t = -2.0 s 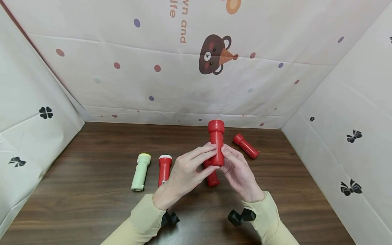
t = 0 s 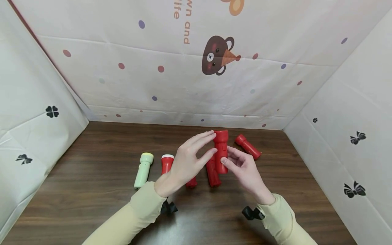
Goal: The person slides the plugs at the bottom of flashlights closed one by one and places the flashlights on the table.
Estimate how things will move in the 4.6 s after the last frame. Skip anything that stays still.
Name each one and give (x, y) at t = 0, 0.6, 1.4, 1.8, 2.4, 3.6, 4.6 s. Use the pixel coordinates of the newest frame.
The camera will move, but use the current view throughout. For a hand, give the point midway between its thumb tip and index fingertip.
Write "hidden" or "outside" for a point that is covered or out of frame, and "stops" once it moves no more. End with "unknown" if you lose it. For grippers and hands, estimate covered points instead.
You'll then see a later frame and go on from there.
red flashlight: (221, 152) (222, 156) (228, 158) (231, 159) (233, 163) (231, 168) (231, 168)
left hand: (218, 144) (222, 142) (227, 146) (229, 147) (232, 151) (230, 159) (229, 158)
right hand: (224, 154) (224, 159) (230, 161) (233, 163) (235, 166) (233, 171) (232, 174)

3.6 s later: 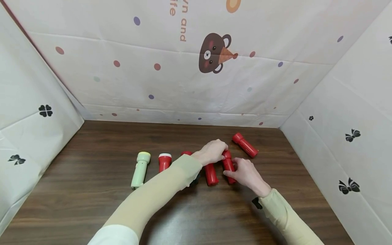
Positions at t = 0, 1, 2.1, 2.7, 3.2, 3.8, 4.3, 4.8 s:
left hand: (227, 157) (226, 157) (227, 150) (227, 148) (230, 148) (233, 147) (238, 149) (241, 151)
right hand: (230, 169) (229, 173) (233, 161) (243, 147) (246, 143) (246, 145) (246, 141) (246, 137)

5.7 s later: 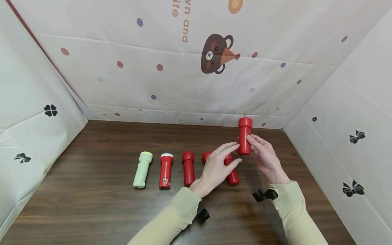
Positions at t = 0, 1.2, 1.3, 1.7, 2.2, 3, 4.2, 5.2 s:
red flashlight: (245, 136) (229, 143) (227, 143) (223, 146) stops
left hand: (242, 154) (227, 160) (226, 161) (223, 162) (221, 163) stops
right hand: (248, 136) (232, 143) (231, 144) (228, 146) (226, 147) (224, 148) stops

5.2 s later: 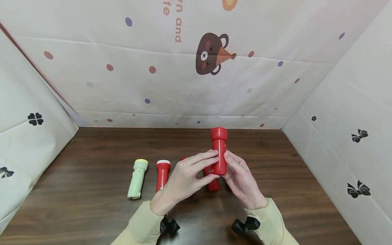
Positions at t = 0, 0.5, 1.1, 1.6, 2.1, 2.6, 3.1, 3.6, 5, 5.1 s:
red flashlight: (219, 151) (219, 151) (219, 151) (218, 152) (219, 151) (219, 151) (214, 155) (208, 159) (236, 158) (238, 159)
right hand: (221, 153) (222, 153) (221, 154) (221, 154) (222, 153) (221, 153) (216, 156) (211, 160) (237, 159) (239, 160)

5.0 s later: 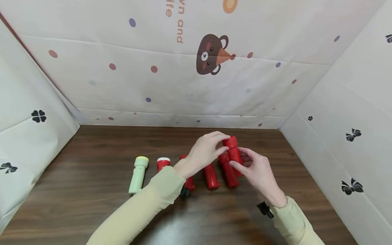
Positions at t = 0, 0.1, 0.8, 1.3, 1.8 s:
red flashlight: (235, 156) (236, 157) (244, 162) (246, 166) (246, 169)
left hand: (232, 144) (234, 145) (243, 150) (244, 157) (243, 160)
right hand: (236, 157) (237, 157) (246, 163) (248, 168) (247, 171)

